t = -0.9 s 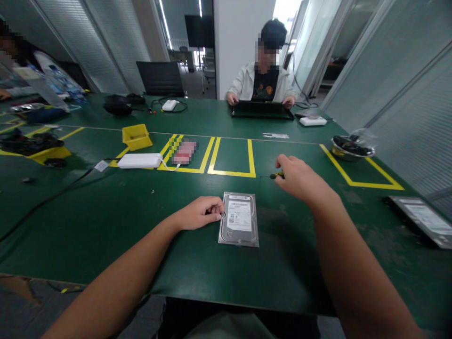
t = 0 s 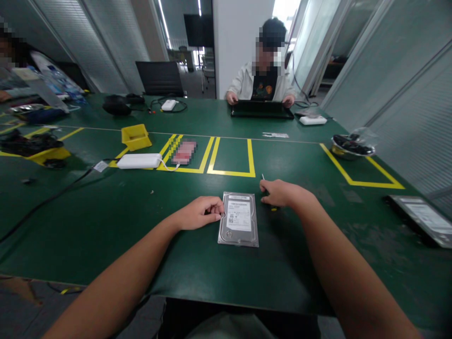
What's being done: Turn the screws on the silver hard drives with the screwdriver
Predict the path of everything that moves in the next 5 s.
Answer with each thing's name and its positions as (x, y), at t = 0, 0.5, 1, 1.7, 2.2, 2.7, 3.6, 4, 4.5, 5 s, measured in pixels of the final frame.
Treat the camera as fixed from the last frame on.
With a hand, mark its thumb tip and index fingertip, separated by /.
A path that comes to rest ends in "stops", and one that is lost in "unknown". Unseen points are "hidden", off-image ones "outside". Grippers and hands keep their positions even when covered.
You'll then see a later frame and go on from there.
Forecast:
black and yellow screwdriver: (268, 193) (264, 193) (265, 192) (272, 189) (269, 191) (268, 179) (275, 194) stops
left hand: (221, 217)/(222, 216) (219, 210)/(217, 209) (183, 184)/(184, 181) (165, 188)/(158, 187) (157, 191)/(156, 185) (153, 194)/(155, 188) (153, 192)/(155, 187) (156, 186)/(157, 180) (187, 188)/(191, 185) (190, 190)/(190, 187)
right hand: (264, 201)/(263, 194) (266, 197)/(262, 192) (264, 198)/(259, 197) (273, 196)/(269, 190) (273, 193)/(267, 190) (269, 194)/(265, 193) (249, 215)/(243, 214) (260, 222)/(254, 222) (266, 212)/(265, 215) (266, 212)/(266, 215)

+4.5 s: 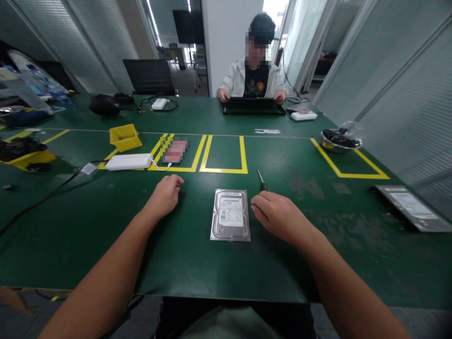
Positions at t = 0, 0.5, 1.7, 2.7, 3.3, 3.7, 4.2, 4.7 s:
left hand: (178, 186)/(183, 183) (181, 188)/(182, 186) (198, 192)/(193, 196) (203, 197)/(205, 197) (207, 201)/(207, 202) (216, 200)/(214, 201) (220, 201)/(223, 201) (239, 205)/(239, 208)
right hand: (255, 206)/(255, 209) (256, 207)/(257, 209) (252, 232)/(243, 203) (247, 246)/(234, 209) (247, 245)/(234, 209) (248, 246)/(235, 210) (250, 245)/(236, 211) (259, 221)/(249, 208)

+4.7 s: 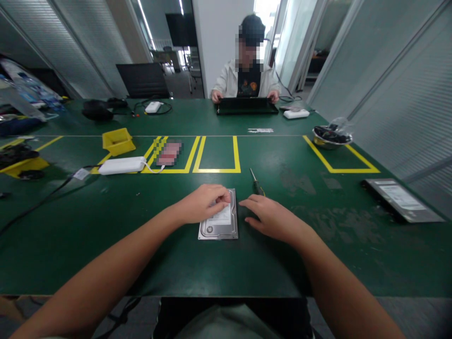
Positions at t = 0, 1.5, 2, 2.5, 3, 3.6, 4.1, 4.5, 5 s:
black and yellow screwdriver: (258, 187) (258, 187) (258, 187) (258, 187) (258, 187) (258, 187) (256, 185) (255, 185) (254, 179)
left hand: (227, 203)/(228, 206) (237, 209)/(236, 211) (238, 208)/(235, 211) (236, 207)/(235, 212) (235, 208)/(235, 210) (232, 202)/(231, 205) (229, 222)/(233, 214) (228, 220)/(231, 212) (226, 220)/(229, 214)
right hand: (248, 218)/(239, 206) (253, 211)/(244, 204) (252, 211)/(244, 204) (251, 211)/(244, 204) (251, 212)/(245, 204) (251, 209)/(247, 203) (255, 199)/(257, 191) (255, 194)/(255, 187) (249, 191)/(246, 183)

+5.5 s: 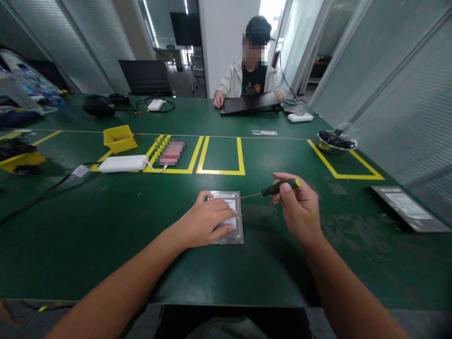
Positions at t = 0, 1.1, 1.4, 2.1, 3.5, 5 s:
black and yellow screwdriver: (274, 189) (270, 197) (269, 197) (268, 197) (244, 193) (246, 192)
right hand: (282, 184)/(275, 175) (274, 186)/(271, 187) (274, 186)/(271, 187) (272, 187)/(269, 186) (247, 191)/(242, 187) (243, 188)/(249, 187)

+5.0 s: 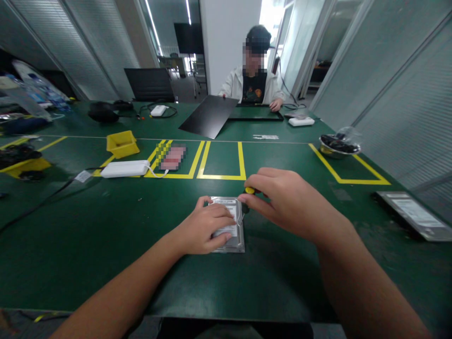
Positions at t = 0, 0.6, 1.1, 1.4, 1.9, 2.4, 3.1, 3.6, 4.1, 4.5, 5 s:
right hand: (243, 197)/(250, 195) (247, 194)/(246, 197) (248, 195)/(244, 198) (252, 194)/(243, 197) (251, 194)/(245, 197) (252, 199)/(243, 196) (256, 202)/(244, 197) (251, 198)/(251, 197) (251, 197)/(250, 198) (257, 196)/(245, 198) (256, 194)/(244, 194)

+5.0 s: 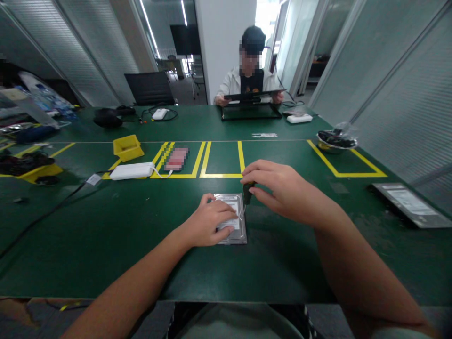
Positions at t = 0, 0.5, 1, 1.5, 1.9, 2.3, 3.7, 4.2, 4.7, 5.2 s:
black and yellow screwdriver: (247, 195) (247, 196) (248, 195) (249, 196) (249, 194) (249, 194) (249, 196) (257, 179) (254, 185) (257, 193)
right hand: (254, 187)/(243, 188) (255, 193)/(243, 195) (257, 189)/(244, 186) (262, 188)/(246, 191) (254, 188)/(248, 188) (257, 190)/(244, 188) (253, 193)/(248, 191) (258, 180)/(261, 177) (257, 188)/(260, 182) (259, 202)/(261, 197)

